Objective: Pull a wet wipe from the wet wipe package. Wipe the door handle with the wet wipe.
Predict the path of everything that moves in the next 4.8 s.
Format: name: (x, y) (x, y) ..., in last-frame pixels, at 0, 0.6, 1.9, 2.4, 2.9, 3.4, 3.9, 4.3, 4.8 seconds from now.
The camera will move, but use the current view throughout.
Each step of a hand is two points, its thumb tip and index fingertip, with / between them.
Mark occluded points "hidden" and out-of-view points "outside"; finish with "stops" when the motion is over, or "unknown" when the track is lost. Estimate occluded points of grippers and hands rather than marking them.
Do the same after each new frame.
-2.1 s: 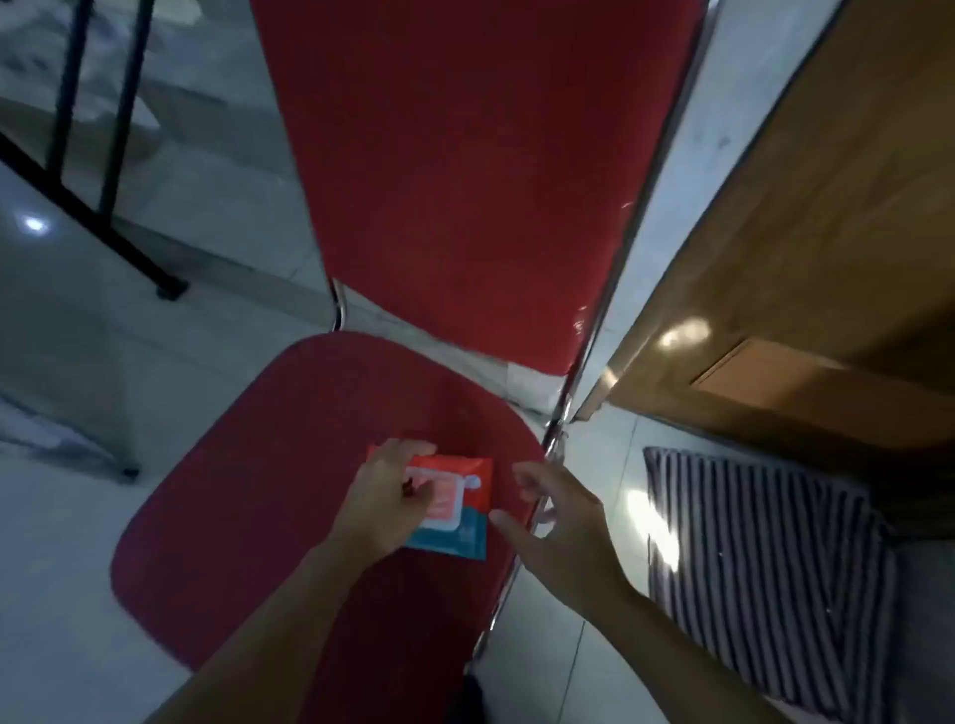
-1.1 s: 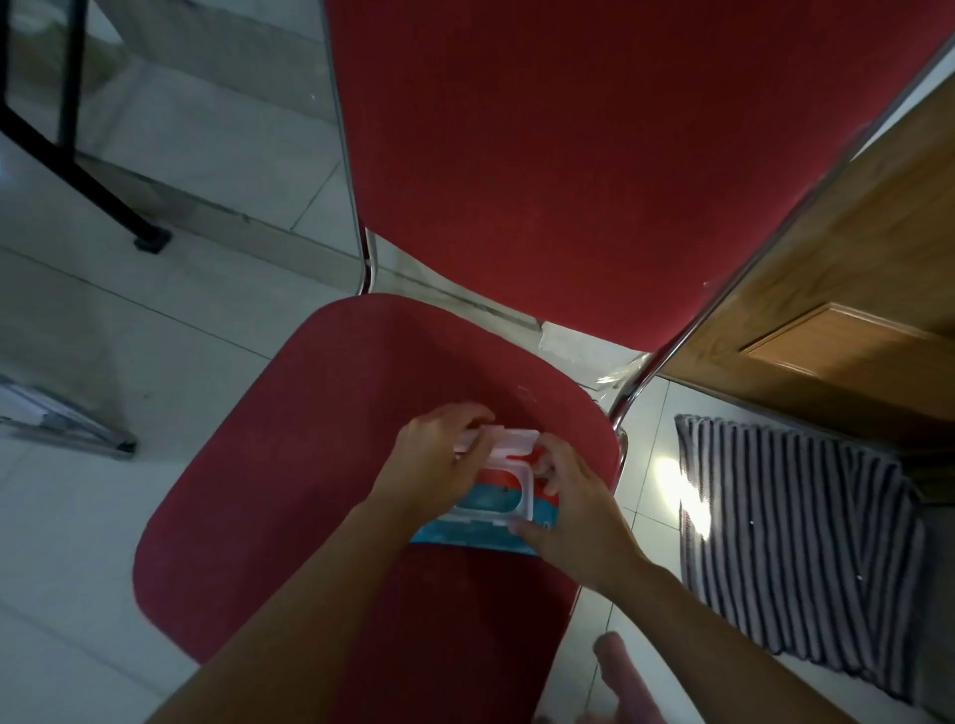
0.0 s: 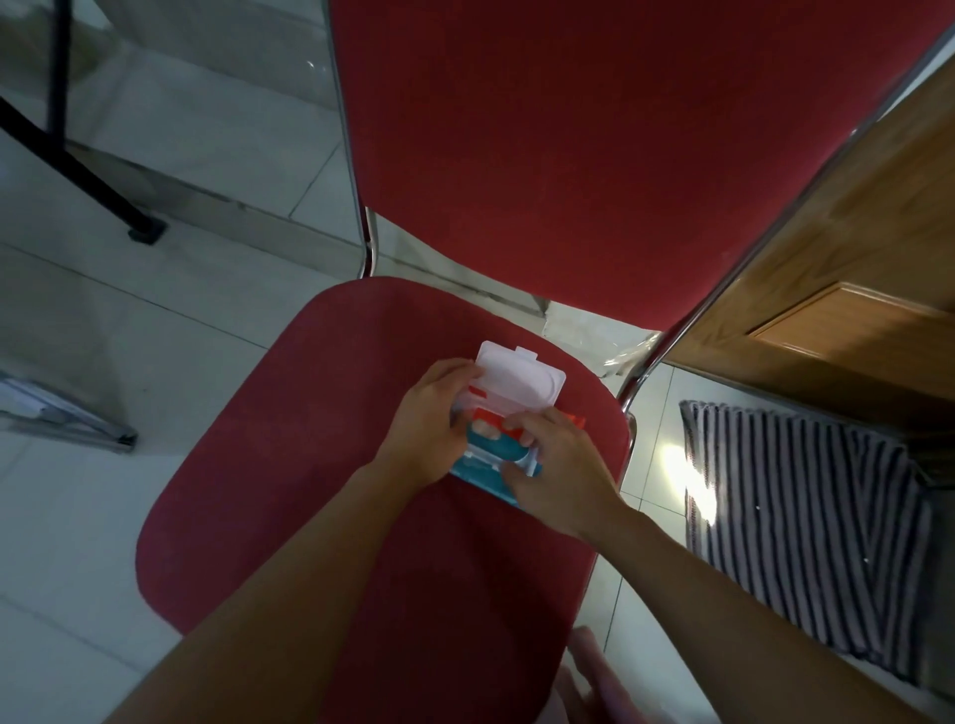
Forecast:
red and teal wet wipe package: (501, 445) (499, 447) (508, 443) (523, 454) (735, 537) hidden hidden hidden hidden
white wet wipe: hidden (489, 424) (579, 516) (585, 522) outside hidden hidden hidden hidden
left hand: (456, 405)/(475, 360) (459, 403)/(472, 363) (477, 429)/(455, 404) (503, 437)/(494, 385) outside unknown
right hand: (499, 462)/(498, 420) (500, 407)/(491, 413) (568, 455)/(527, 440) (582, 471)/(555, 442) outside unknown

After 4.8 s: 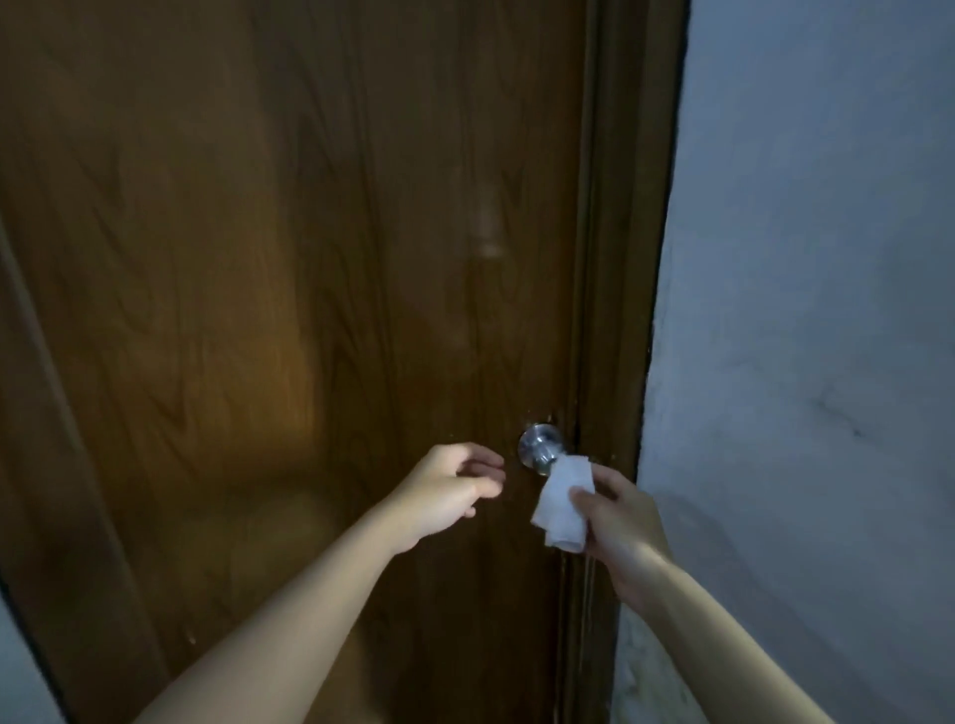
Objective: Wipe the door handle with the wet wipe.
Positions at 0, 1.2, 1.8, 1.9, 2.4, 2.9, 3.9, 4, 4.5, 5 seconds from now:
white wet wipe: (563, 503) (558, 442) (556, 456) (574, 464) (548, 451) (576, 458) (551, 453) stops
left hand: (499, 483)/(510, 459) (558, 468)/(543, 411) (545, 484)/(543, 418) stops
right hand: (573, 486)/(576, 460) (562, 467)/(558, 432) (566, 482)/(559, 446) (575, 471)/(569, 441) (556, 490)/(549, 445) (583, 468)/(579, 444) (564, 461)/(546, 439) (561, 460)/(553, 434) (564, 469)/(551, 434) (564, 473)/(555, 434)

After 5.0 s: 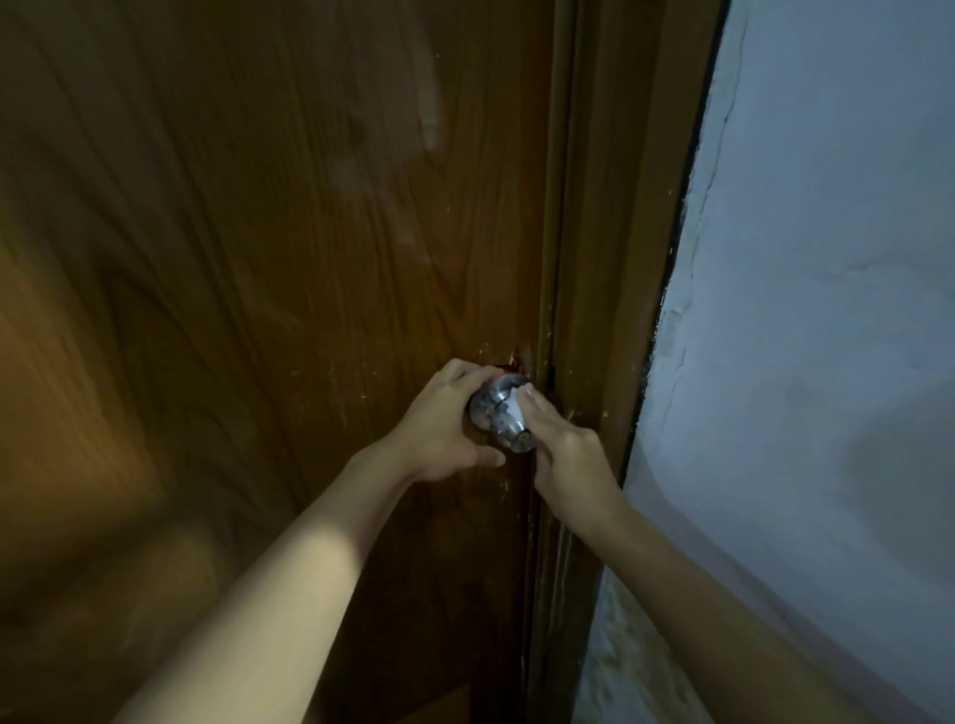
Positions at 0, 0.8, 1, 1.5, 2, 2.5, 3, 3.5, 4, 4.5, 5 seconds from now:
white wet wipe: (518, 405) (548, 464) (518, 408) (509, 416) (524, 482) (499, 449) (513, 422) (515, 423) (519, 416) (512, 431) (520, 449)
left hand: (508, 458)/(504, 367) (504, 459)/(503, 367) (506, 458)/(502, 365) (484, 456)/(499, 365) (498, 447)/(497, 410) (491, 430)/(498, 399) (514, 421)/(511, 389) (521, 440)/(513, 407) (521, 439)/(522, 411) (526, 435)/(496, 395) (523, 434)/(493, 417)
right hand: (533, 439)/(520, 384) (566, 458)/(552, 428) (547, 425)/(528, 383) (515, 440)/(491, 413) (541, 464)/(524, 441) (505, 435)/(487, 416) (541, 393)/(519, 390) (535, 400)/(521, 388) (531, 398)/(518, 388) (546, 409)/(519, 396) (539, 418)/(517, 394)

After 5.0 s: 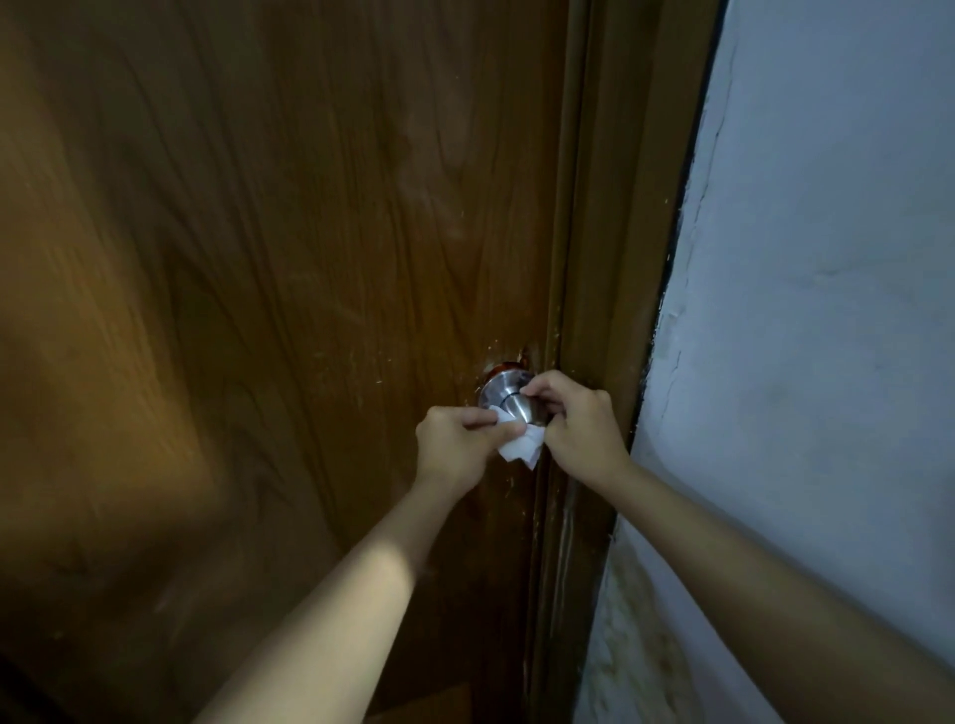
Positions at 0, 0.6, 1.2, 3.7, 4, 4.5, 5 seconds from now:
white wet wipe: (521, 442) (515, 425) (527, 450) (509, 375) (480, 385) (468, 412) (469, 399)
left hand: (523, 427)/(498, 410) (526, 431)/(514, 428) (525, 440)/(517, 427) (460, 419)/(528, 372) (433, 450)/(490, 393) (446, 479)/(479, 413) (461, 467)/(491, 397)
right hand: (541, 414)/(521, 390) (545, 417)/(523, 392) (549, 422)/(523, 392) (501, 423)/(514, 397) (498, 424)/(514, 399) stops

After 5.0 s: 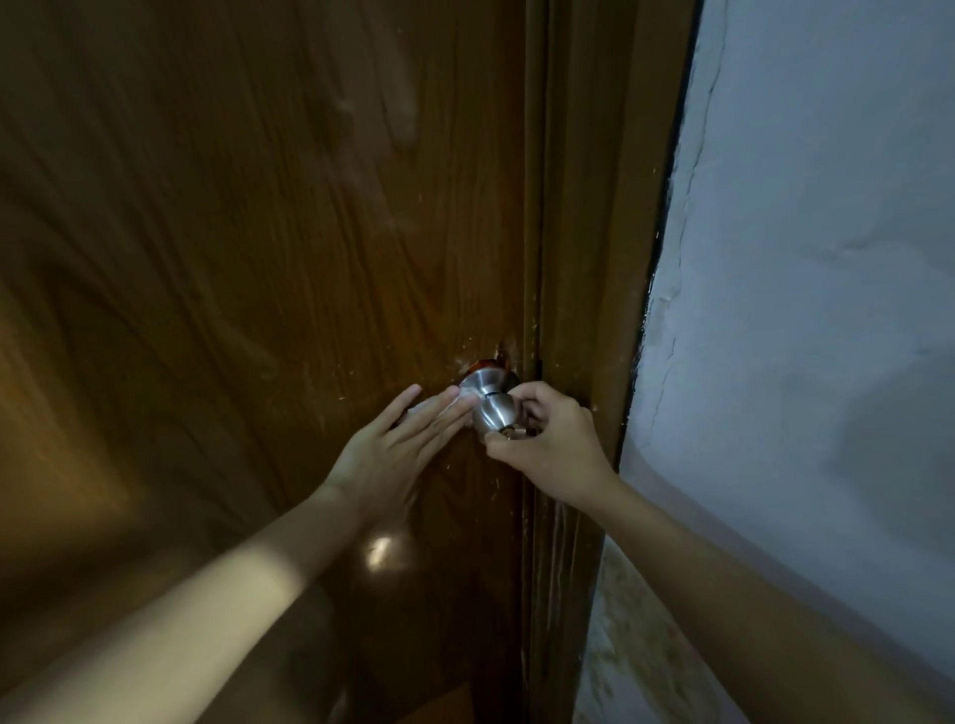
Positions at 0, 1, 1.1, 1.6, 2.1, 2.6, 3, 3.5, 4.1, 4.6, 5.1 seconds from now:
white wet wipe: (448, 406) (505, 465) (498, 466) (519, 379) (492, 368) (500, 376) (515, 398) (528, 385) (486, 371) (525, 384) (523, 386)
left hand: (445, 480)/(472, 402) (514, 506)/(539, 452) (515, 494)/(522, 436) (501, 423)/(463, 376) (492, 424)/(464, 361) (491, 425)/(459, 355) (501, 443)/(474, 371) (505, 425)/(476, 363) (496, 421)/(476, 375) (513, 437)/(478, 368) (493, 453)/(478, 372)
right hand: (483, 439)/(493, 403) (516, 458)/(486, 456) (523, 455)/(500, 440) (519, 413)/(515, 365) (491, 397)/(481, 365) (478, 402)/(485, 370) (487, 424)/(500, 394) (501, 400)/(521, 364) (492, 402)/(482, 368) (507, 396)/(513, 362) (520, 406)/(513, 378)

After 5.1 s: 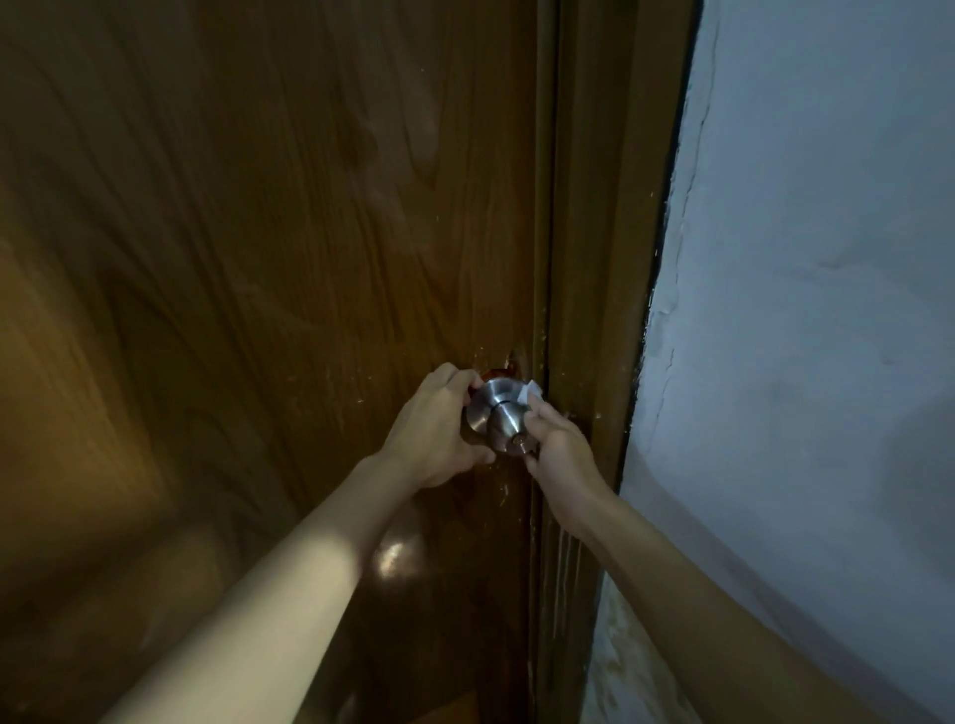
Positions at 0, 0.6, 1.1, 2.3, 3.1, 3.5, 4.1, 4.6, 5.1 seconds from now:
white wet wipe: (530, 394) (491, 447) (517, 404) (496, 463) (491, 415) (507, 431) (510, 435) (498, 504) (508, 440)
left hand: (500, 457)/(487, 380) (469, 448)/(483, 378) (463, 449)/(480, 374) (463, 422)/(487, 432) (432, 395)/(449, 380) (463, 433)/(473, 415) (465, 450)/(476, 451) (438, 508)/(451, 510) (457, 428)/(471, 421)
right hand: (527, 413)/(520, 387) (526, 416)/(498, 427) (520, 444)/(503, 402) (525, 445)/(518, 438) (539, 408)/(527, 378) (532, 434)/(529, 419) (544, 448)/(540, 443) (571, 481)/(543, 483) (554, 378)/(545, 371)

